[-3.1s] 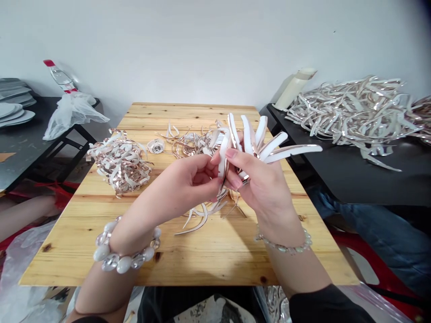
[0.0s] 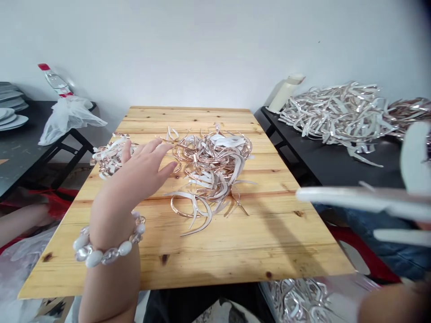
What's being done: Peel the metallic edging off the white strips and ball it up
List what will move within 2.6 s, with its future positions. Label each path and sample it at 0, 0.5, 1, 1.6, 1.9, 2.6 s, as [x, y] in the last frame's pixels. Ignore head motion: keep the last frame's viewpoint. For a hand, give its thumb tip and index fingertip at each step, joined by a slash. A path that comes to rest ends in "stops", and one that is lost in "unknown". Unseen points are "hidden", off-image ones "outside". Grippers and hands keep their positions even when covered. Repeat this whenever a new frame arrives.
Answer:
curved white strip with metallic edging: hidden hidden hidden [215, 185] [226, 178] [234, 189]
left hand: [172, 158]/[172, 147] [209, 194]/[213, 180] [202, 190]/[200, 197] [221, 214]/[221, 216] [227, 212]/[232, 218] [220, 209]/[216, 220]

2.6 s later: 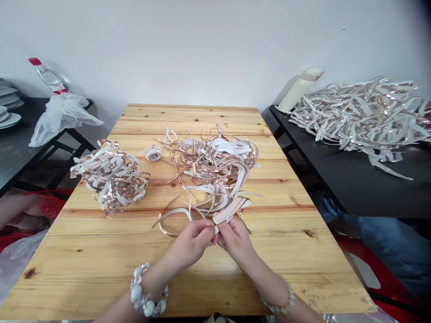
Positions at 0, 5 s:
curved white strip with metallic edging: [234, 207] [242, 222]
right hand: [215, 214]/[216, 239] [216, 232]/[228, 259]

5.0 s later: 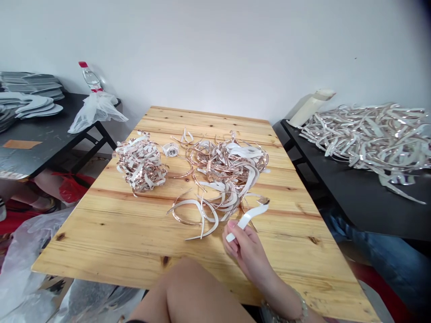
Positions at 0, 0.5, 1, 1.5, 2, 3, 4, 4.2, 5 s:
curved white strip with metallic edging: [252, 214] [251, 213] [255, 211] [253, 212] [252, 213] [257, 212] [258, 200] [265, 202] hidden
right hand: [228, 220]/[236, 246] [228, 219]/[236, 244] [233, 215]/[240, 239] unknown

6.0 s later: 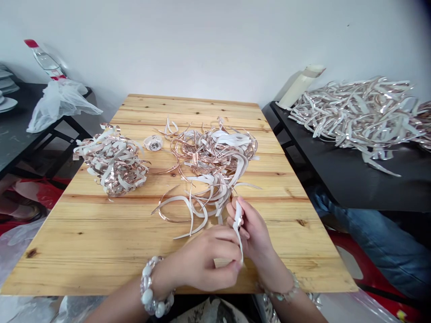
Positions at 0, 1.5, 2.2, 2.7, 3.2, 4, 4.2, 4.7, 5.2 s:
curved white strip with metallic edging: [238, 221] [251, 223] [245, 169] [263, 153] [275, 160] [259, 156] [256, 162] [259, 163] [275, 160]
left hand: [239, 264]/[227, 273] [238, 295]/[226, 297] [239, 196]/[235, 210] [248, 213]/[236, 227] [230, 240]/[232, 255] [234, 169]/[231, 186] [242, 177]/[230, 194] [250, 197]/[245, 211] [248, 226]/[236, 240]
right hand: [240, 195]/[240, 217] [258, 186]/[255, 196] [250, 159]/[229, 169] [273, 113]/[254, 153] [270, 117]/[278, 143] [277, 110]/[261, 149] [267, 115]/[261, 148] [254, 120]/[262, 142] [271, 117]/[283, 134]

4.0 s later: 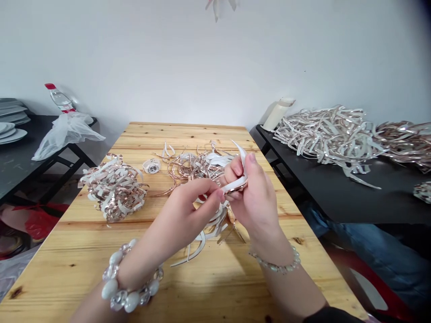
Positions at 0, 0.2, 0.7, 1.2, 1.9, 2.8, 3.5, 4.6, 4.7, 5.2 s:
curved white strip with metallic edging: [240, 181] [238, 186] [242, 186] [255, 183] [268, 176] [229, 149] [278, 185] [279, 191] [284, 179] [220, 164]
left hand: [222, 192]/[220, 207] [228, 199]/[220, 215] [237, 217]/[234, 231] [236, 245]/[227, 260] [197, 200]/[196, 209] [201, 185]/[203, 189] [201, 181]/[203, 185] [199, 177]/[202, 185] [203, 177]/[206, 184] [181, 164]/[181, 174]
right hand: [247, 147]/[240, 176] [242, 149]/[242, 174] [236, 150]/[243, 168] [251, 146]/[260, 161] [284, 135]/[295, 155] [230, 163]/[225, 176] [217, 173]/[218, 173] [219, 174]/[218, 174] [222, 173]/[223, 173] [220, 157]/[223, 169]

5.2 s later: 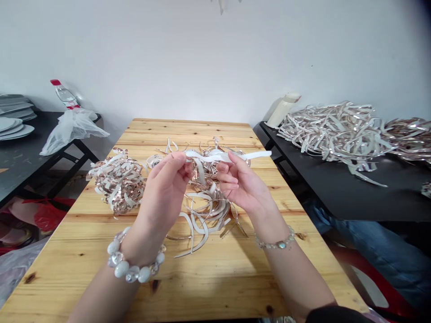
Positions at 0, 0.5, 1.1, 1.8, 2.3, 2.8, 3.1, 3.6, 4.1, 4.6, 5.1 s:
curved white strip with metallic edging: [226, 158] [215, 173] [234, 177] [241, 179] [242, 177] [234, 176] [230, 177] [225, 173] [226, 170] [229, 171] [228, 178]
thin scrap of metallic edging: hidden hidden hidden [211, 182] [111, 141] hidden hidden hidden hidden hidden hidden
left hand: [188, 157]/[188, 167] [212, 170]/[213, 178] [222, 180]/[224, 190] [201, 175]/[213, 174] [106, 143]/[114, 138] [135, 165]/[140, 154] [195, 178]/[198, 176] [213, 188]/[219, 189] [214, 187]/[220, 187] [210, 195]/[219, 200] [211, 203]/[221, 205]
right hand: [225, 151]/[228, 164] [218, 173]/[218, 169] [241, 158]/[245, 167] [253, 154]/[256, 167] [252, 148]/[256, 160] [243, 151]/[246, 161] [239, 153]/[242, 163] [230, 161]/[227, 181] [223, 174]/[227, 197] [222, 180]/[227, 206] [225, 186]/[222, 211]

